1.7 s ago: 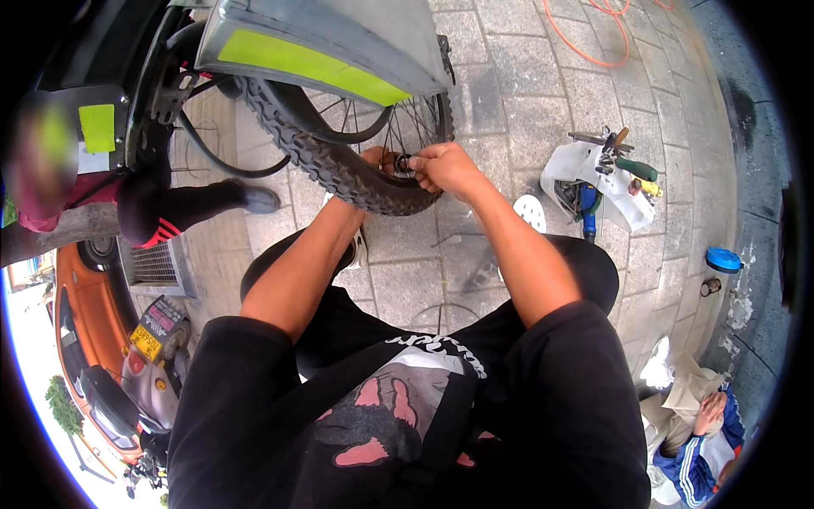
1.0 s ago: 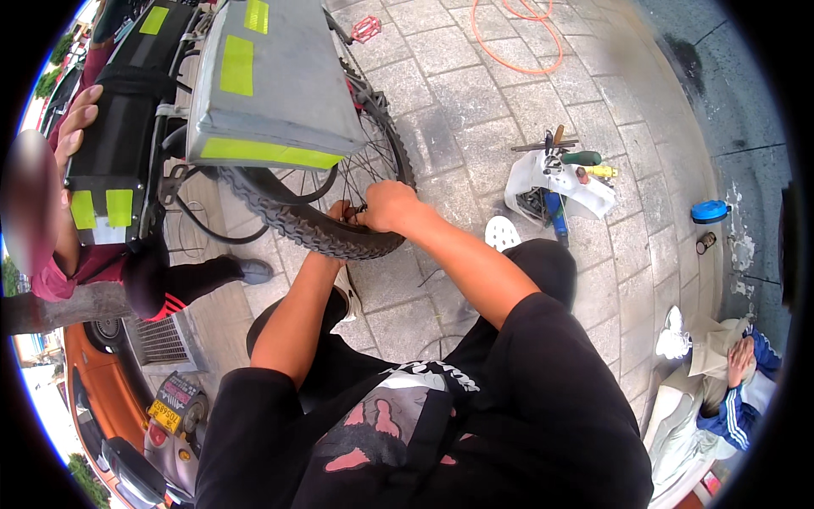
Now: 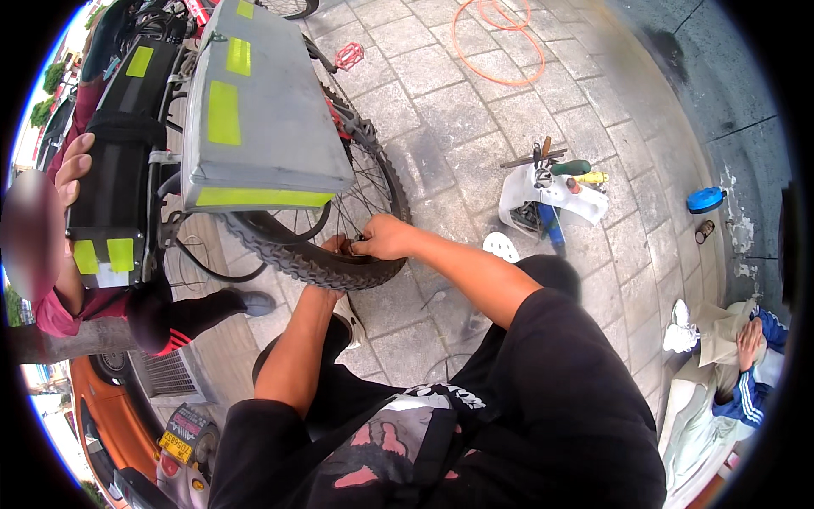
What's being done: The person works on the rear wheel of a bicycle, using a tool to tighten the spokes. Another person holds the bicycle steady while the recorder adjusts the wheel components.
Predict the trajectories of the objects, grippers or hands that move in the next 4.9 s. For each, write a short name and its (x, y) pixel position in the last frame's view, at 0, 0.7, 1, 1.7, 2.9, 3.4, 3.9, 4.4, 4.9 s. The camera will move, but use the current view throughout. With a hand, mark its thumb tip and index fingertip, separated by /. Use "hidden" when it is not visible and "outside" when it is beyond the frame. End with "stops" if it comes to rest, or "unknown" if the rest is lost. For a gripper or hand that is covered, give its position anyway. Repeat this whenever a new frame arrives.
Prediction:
small round metal spoke wrench: (355, 242) (356, 244) (362, 244) (367, 229) (356, 242) (360, 248) (356, 242) (359, 246) (335, 240)
left hand: (341, 234)/(344, 243) (346, 236)/(349, 244) (351, 231)/(355, 237) (338, 221)/(355, 230) (346, 234)/(353, 234) (348, 232)/(353, 236) (344, 236)/(356, 237) (345, 236)/(350, 242) (318, 240)/(336, 235)
right hand: (357, 249)/(375, 246) (360, 246)/(370, 251) (362, 246)/(372, 253) (368, 227)/(377, 234) (357, 246)/(373, 250) (361, 242)/(362, 243) (357, 247)/(372, 249) (361, 240)/(365, 245) (343, 242)/(349, 249)

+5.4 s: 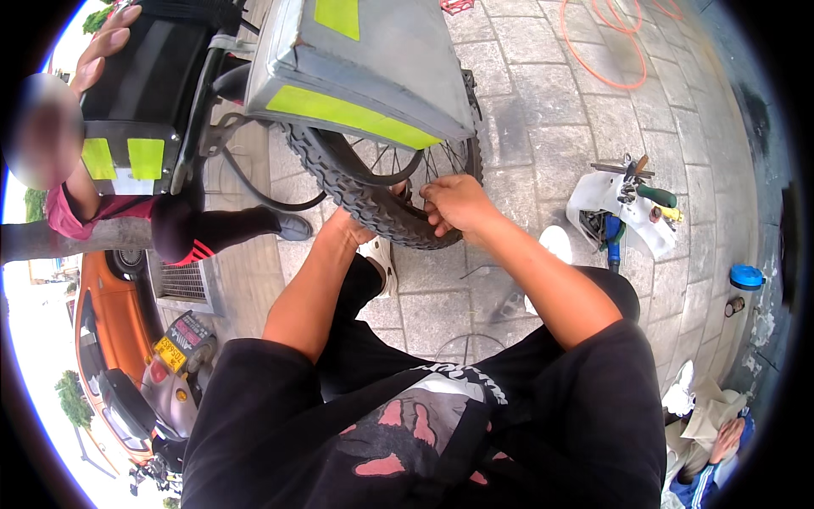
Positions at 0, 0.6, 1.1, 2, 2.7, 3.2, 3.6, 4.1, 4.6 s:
left hand: (399, 181)/(400, 184) (415, 173)/(416, 186) (403, 168)/(414, 186) (416, 188)/(419, 196) (405, 184)/(409, 192) (411, 189)/(422, 196) (414, 189)/(418, 198) (411, 193)/(420, 190) (425, 189)/(430, 195)
right hand: (423, 188)/(420, 198) (424, 189)/(421, 191) (441, 180)/(442, 187) (435, 194)/(438, 203) (440, 197)/(441, 204) (428, 199)/(443, 209) (438, 197)/(438, 212) (436, 200)/(439, 207) (437, 198)/(438, 204)

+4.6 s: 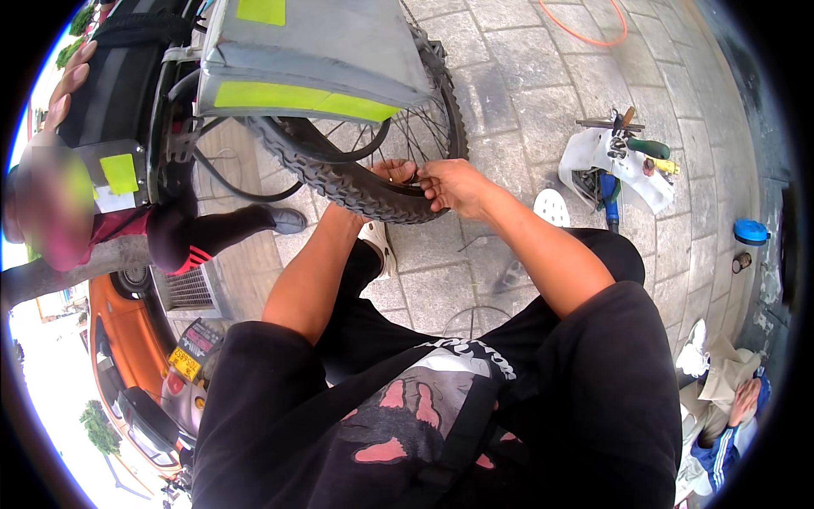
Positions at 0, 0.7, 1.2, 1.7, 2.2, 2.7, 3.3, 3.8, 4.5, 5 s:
small round metal spoke wrench: (416, 177) (416, 176) (396, 171) (399, 172) (404, 174) (410, 173) (408, 169) (422, 168) stops
left hand: (409, 164)/(415, 170) (392, 146)/(396, 169) (385, 156)/(404, 168) (392, 161)/(397, 171) (393, 156)/(407, 162) (391, 156)/(412, 163) (391, 152)/(413, 157) (399, 152)/(416, 161) (406, 157)/(424, 166) (407, 160)/(421, 166)
right hand: (422, 172)/(423, 178) (420, 172)/(422, 181) (396, 171)/(422, 169) (401, 174)/(424, 167) (402, 167)/(432, 168) (410, 167)/(413, 179) (412, 157)/(419, 167) (424, 160)/(434, 173) (416, 166)/(432, 180) (420, 175)/(437, 178)

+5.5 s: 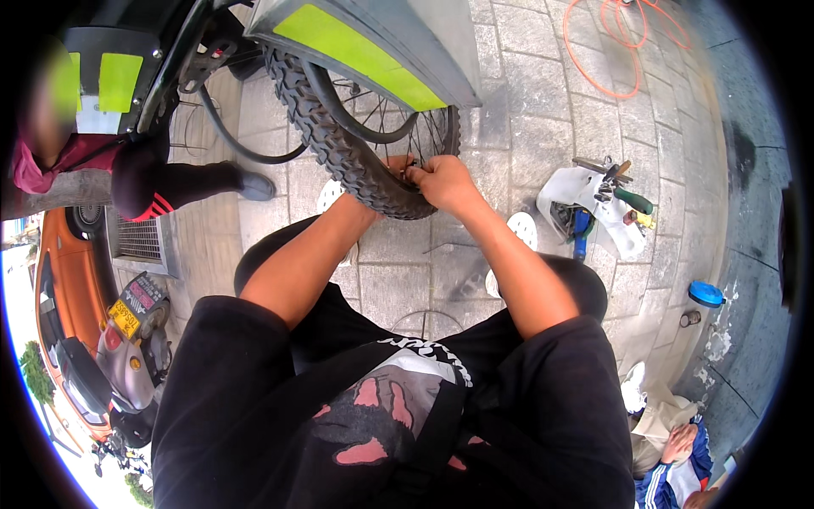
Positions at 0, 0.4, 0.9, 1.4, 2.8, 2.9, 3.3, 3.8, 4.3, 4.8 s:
small round metal spoke wrench: (411, 173) (406, 167) (410, 169) (408, 169) (403, 170) (404, 170) (407, 170) (405, 171) (443, 154) (415, 168)
left hand: (405, 155)/(418, 159) (402, 163)/(417, 161) (398, 156)/(402, 162) (398, 152)/(403, 167) (398, 154)/(401, 166) (394, 156)/(401, 166) (399, 158)/(406, 165) (398, 157)/(400, 163) (400, 151)/(402, 160) (400, 152)/(410, 161)
right hand: (412, 172)/(424, 182) (415, 170)/(419, 174) (411, 170)/(411, 182) (409, 171)/(419, 186) (410, 168)/(414, 183) (411, 168)/(415, 183) (410, 173)/(415, 187) (415, 166)/(418, 176) (444, 155)/(448, 166) (421, 167)/(425, 181)

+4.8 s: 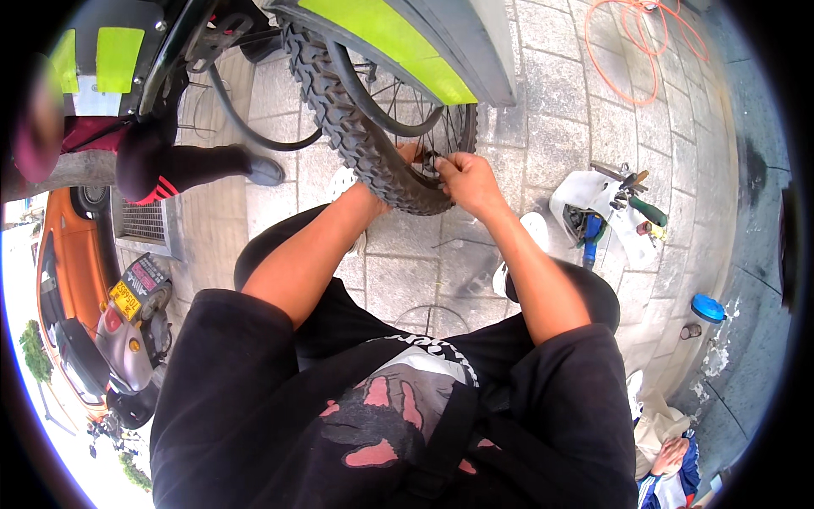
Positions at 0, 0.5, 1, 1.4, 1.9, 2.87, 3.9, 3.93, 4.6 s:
small round metal spoke wrench: (432, 162) (434, 162) (433, 161) (434, 160) (434, 161) (427, 165) (417, 156) stops
left hand: (418, 144)/(428, 154) (415, 143)/(430, 150) (428, 143)/(438, 158) (425, 144)/(438, 155) (421, 146)/(431, 154) (409, 141)/(409, 155) (405, 133)/(402, 148) (406, 134)/(402, 148) (414, 144)/(420, 152)
right hand: (439, 161)/(442, 175) (435, 161)/(443, 173) (436, 165)/(447, 173) (436, 169)/(449, 172) (438, 170)/(448, 172) (437, 164)/(437, 171) (416, 168)/(437, 165) (416, 167)/(437, 166) (422, 160)/(426, 175)

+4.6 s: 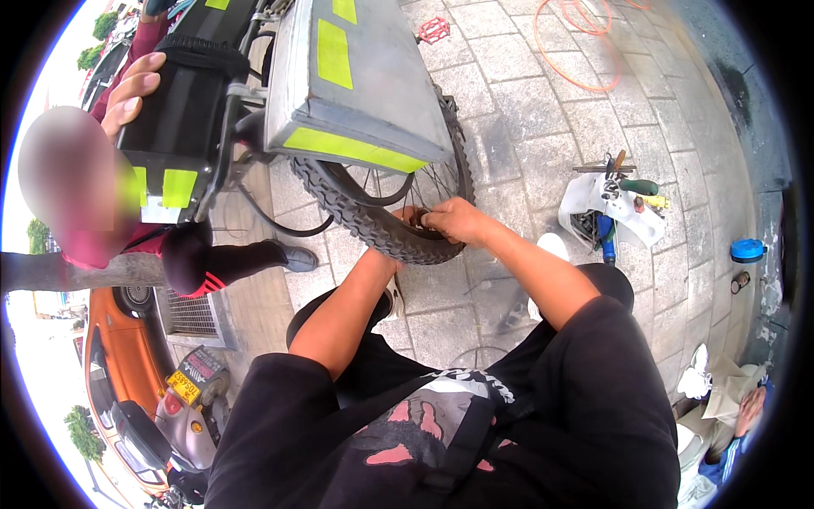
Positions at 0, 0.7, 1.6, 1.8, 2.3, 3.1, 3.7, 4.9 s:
left hand: (416, 207)/(422, 213) (402, 195)/(413, 202) (412, 203)/(415, 210) (419, 206)/(420, 209) (412, 206)/(421, 205) (418, 207)/(418, 207) (417, 204)/(430, 208) (405, 211)/(417, 218)

